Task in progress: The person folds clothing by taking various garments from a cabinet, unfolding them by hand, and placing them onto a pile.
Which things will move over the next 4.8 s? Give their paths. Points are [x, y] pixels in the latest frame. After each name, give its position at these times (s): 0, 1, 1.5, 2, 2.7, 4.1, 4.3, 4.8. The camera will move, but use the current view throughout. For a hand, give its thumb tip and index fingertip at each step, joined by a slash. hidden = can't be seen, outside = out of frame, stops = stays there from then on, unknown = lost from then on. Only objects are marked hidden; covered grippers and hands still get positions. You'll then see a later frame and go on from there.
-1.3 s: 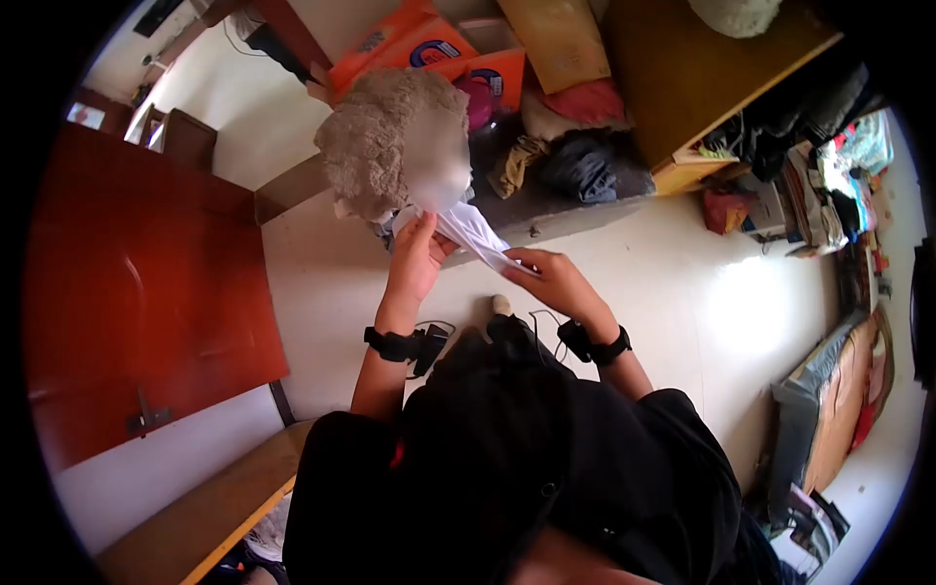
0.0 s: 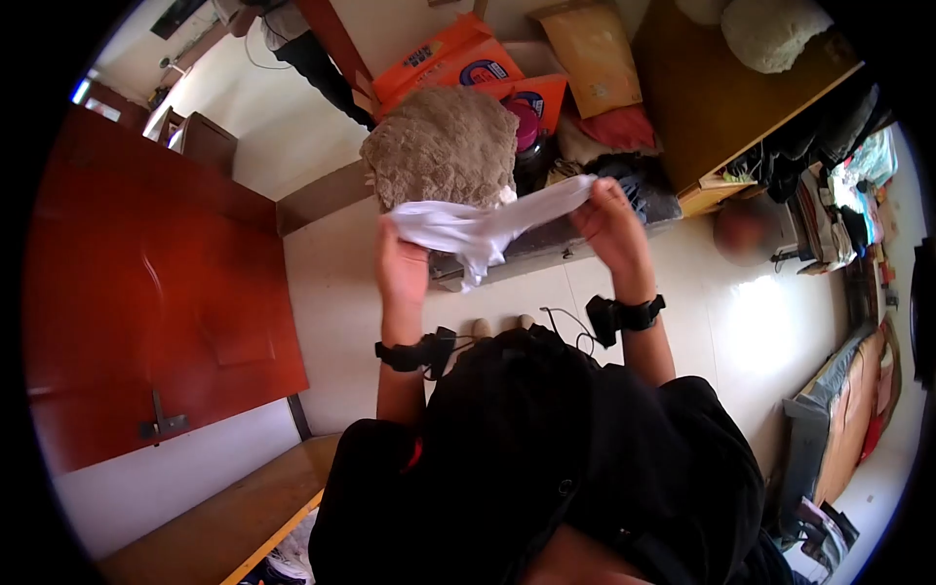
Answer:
white garment: [483, 230] [509, 270] [491, 247] [549, 236] [529, 134] [560, 179] [566, 186] [609, 206]
left hand: [382, 221]/[404, 207] [507, 223]/[518, 217] [501, 183]/[516, 174] [518, 235]/[530, 228] [529, 180]/[545, 114] [455, 141]/[440, 144] [475, 131]/[469, 133] [570, 256]/[575, 218]
right hand: [602, 186]/[599, 189] [412, 327]/[409, 335] [571, 288]/[555, 284] [651, 150]/[652, 150] [545, 226]/[540, 213] [671, 151]/[672, 149] [651, 156]/[651, 150] [617, 194]/[616, 165]

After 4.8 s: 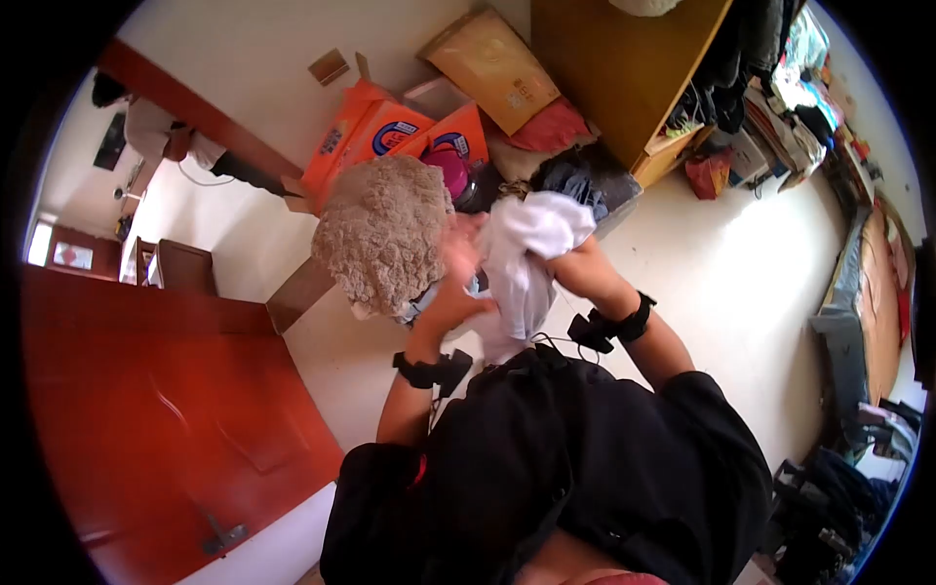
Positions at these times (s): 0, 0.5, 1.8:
white garment: [524, 256] [553, 284] [548, 194]
left hand: [511, 309]/[506, 269] [551, 274]/[550, 267] [620, 402]/[622, 397]
right hand: [526, 241]/[517, 209] [613, 297]/[623, 250] [564, 294]/[563, 292]

